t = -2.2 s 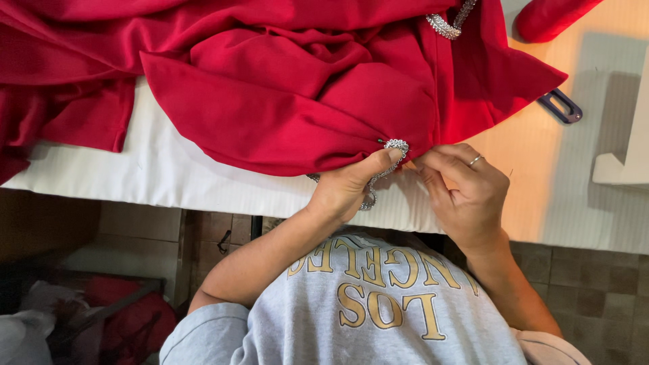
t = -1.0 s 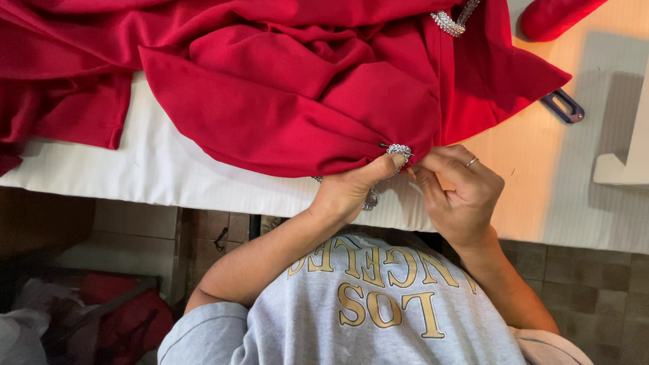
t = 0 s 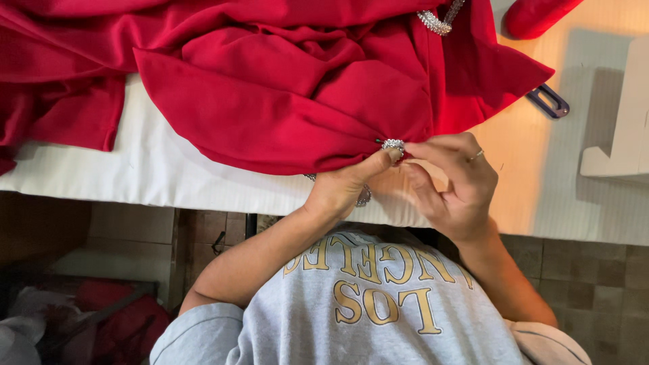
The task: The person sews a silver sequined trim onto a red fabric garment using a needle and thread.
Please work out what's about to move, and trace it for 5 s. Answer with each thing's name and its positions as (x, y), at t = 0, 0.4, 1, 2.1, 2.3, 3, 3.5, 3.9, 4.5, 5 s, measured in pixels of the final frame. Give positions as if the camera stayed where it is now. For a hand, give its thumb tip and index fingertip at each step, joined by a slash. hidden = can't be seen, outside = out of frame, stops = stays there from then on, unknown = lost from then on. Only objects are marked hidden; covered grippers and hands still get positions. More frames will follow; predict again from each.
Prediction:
silver sequined trim: (394, 150) (396, 144) (395, 151) (395, 149) (395, 149) (390, 152) (386, 162) (386, 161) (380, 156) (383, 153)
sewing needle with thread: (405, 152) (446, 168) (504, 190) (409, 155) (408, 154) (399, 150) hidden hidden hidden (430, 163)
left hand: (412, 148)/(395, 144) (400, 144)/(386, 148) (396, 149)/(380, 155) (397, 149)/(381, 158) (397, 149)/(384, 158) (398, 147)/(394, 161) (391, 147)/(368, 163) (390, 141)/(388, 146) (384, 147)/(376, 137) (383, 142)/(370, 151)
right hand: (407, 160)/(413, 148) (495, 201)/(482, 201) (517, 192)/(514, 195) (438, 133)/(424, 143) (434, 134)/(423, 143) (411, 148)/(407, 149) (399, 147)/(396, 144) (393, 174)/(395, 140) (392, 151)/(395, 153) (442, 169)/(445, 171)

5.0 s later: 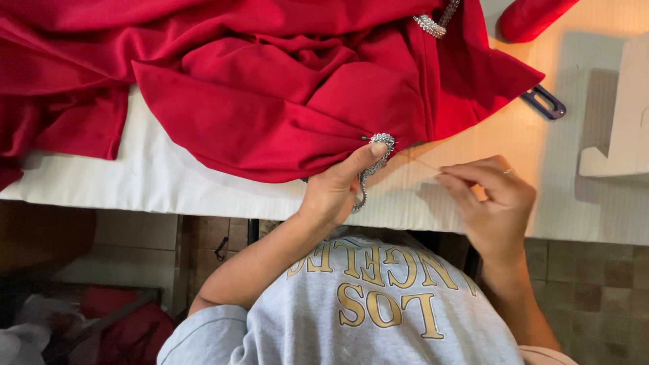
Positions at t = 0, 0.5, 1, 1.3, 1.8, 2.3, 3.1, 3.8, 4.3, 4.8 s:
sewing needle with thread: (428, 166) (522, 176) (469, 193) (412, 160) (400, 159) (401, 158) hidden hidden hidden hidden
left hand: (381, 146)/(369, 156) (386, 150)/(380, 138) (385, 149)/(379, 142) (394, 149)/(381, 135) (389, 147)/(381, 136) (391, 149)/(379, 133) (390, 142)/(375, 135) (391, 136)/(374, 132) (395, 148)/(378, 141) (390, 141)/(389, 138)
right hand: (440, 172)/(443, 174) (535, 180)/(538, 185) (485, 192)/(480, 192) (419, 164)/(418, 159) (404, 157)/(406, 158) (404, 154)/(408, 157) (405, 154)/(407, 158) (402, 154)/(403, 157) (414, 156)/(423, 157) (492, 190)/(470, 152)

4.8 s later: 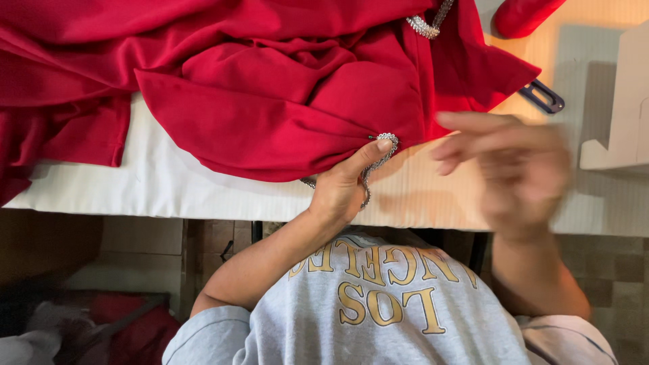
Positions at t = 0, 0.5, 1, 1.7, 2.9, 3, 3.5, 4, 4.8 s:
red fabric garment: (289, 93) (289, 96) (289, 96) (289, 96) (290, 98) (289, 98) (278, 100) (283, 95) (284, 97)
silver sequined trim: (386, 156) (387, 160) (387, 160) (387, 161) (386, 163) (385, 163) (364, 173) (370, 167) (379, 168)
sewing needle with thread: hidden (433, 155) (407, 146) (405, 147) hidden hidden hidden hidden (491, 166)
left hand: (387, 141)/(387, 139) (389, 145)/(382, 145) (390, 146)/(382, 144) (391, 147)/(385, 143) (390, 149)/(380, 151) (389, 148)/(375, 141) (364, 157)/(358, 141) (370, 154)/(364, 137) (381, 153)/(371, 148)
right hand: (487, 186)/(466, 149) (455, 141)/(451, 144) (437, 129)/(423, 134) (433, 136)/(420, 140) (526, 154)/(501, 126) (473, 205)/(462, 212) (380, 166)/(377, 146) (384, 157)/(383, 159) (503, 155)/(500, 162)

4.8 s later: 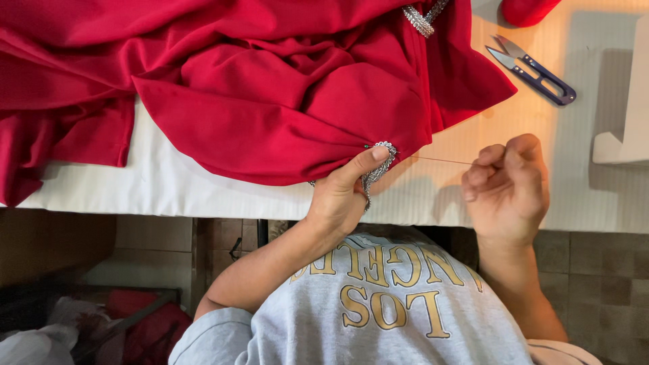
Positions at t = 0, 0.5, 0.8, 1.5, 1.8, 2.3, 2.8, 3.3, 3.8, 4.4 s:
sewing needle with thread: (501, 163) (530, 155) (545, 159) (402, 167) (403, 167) hidden hidden hidden hidden (422, 157)
left hand: (385, 151)/(374, 146) (384, 152)/(377, 148) (384, 153)/(377, 152) (389, 148)/(382, 149) (389, 150)/(381, 149) (387, 152)/(382, 147) (387, 154)/(382, 150) (394, 157)/(384, 159) (402, 147)/(385, 159) (389, 156)/(386, 154)
right hand: (513, 152)/(510, 159) (539, 154)/(540, 153) (550, 160)/(553, 161) (404, 161)/(406, 163) (408, 159)/(411, 165) (406, 161)/(411, 168) (399, 165)/(401, 167) (413, 165)/(431, 172) (410, 158)/(403, 156) (449, 148)/(433, 149)

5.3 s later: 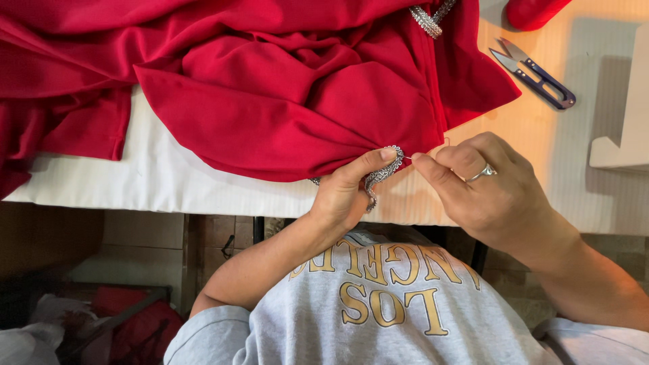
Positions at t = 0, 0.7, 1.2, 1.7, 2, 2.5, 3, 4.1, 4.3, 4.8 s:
sewing needle with thread: (407, 157) (407, 159) (405, 157) hidden hidden hidden hidden (528, 168) (479, 184) (407, 163)
right hand: (431, 149)/(420, 149) (442, 165)/(418, 159) (424, 159)/(414, 160) (421, 156)/(406, 160) (398, 154)/(398, 148) (414, 187)/(407, 178) (407, 161)/(406, 160) (540, 157)/(538, 167) (494, 166)/(495, 173) (411, 156)/(413, 156)

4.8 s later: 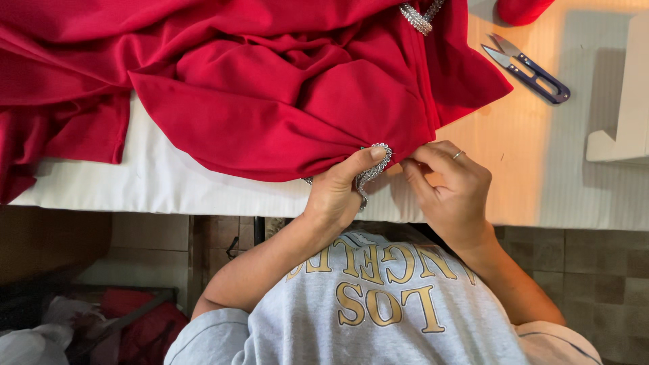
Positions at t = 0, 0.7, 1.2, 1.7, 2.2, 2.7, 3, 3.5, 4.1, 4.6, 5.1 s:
sewing needle with thread: (402, 162) hidden hidden hidden hidden hidden (391, 150) (387, 148) hidden hidden (397, 153)
right hand: (405, 155)/(408, 155) (405, 148)/(409, 156) (402, 150)/(406, 158) (400, 149)/(403, 154) (401, 146)/(404, 152) (411, 159)/(424, 161) (401, 149)/(395, 150) (399, 146)/(394, 148) (496, 150)/(488, 137) (484, 126)/(482, 128) (443, 137)/(410, 143)

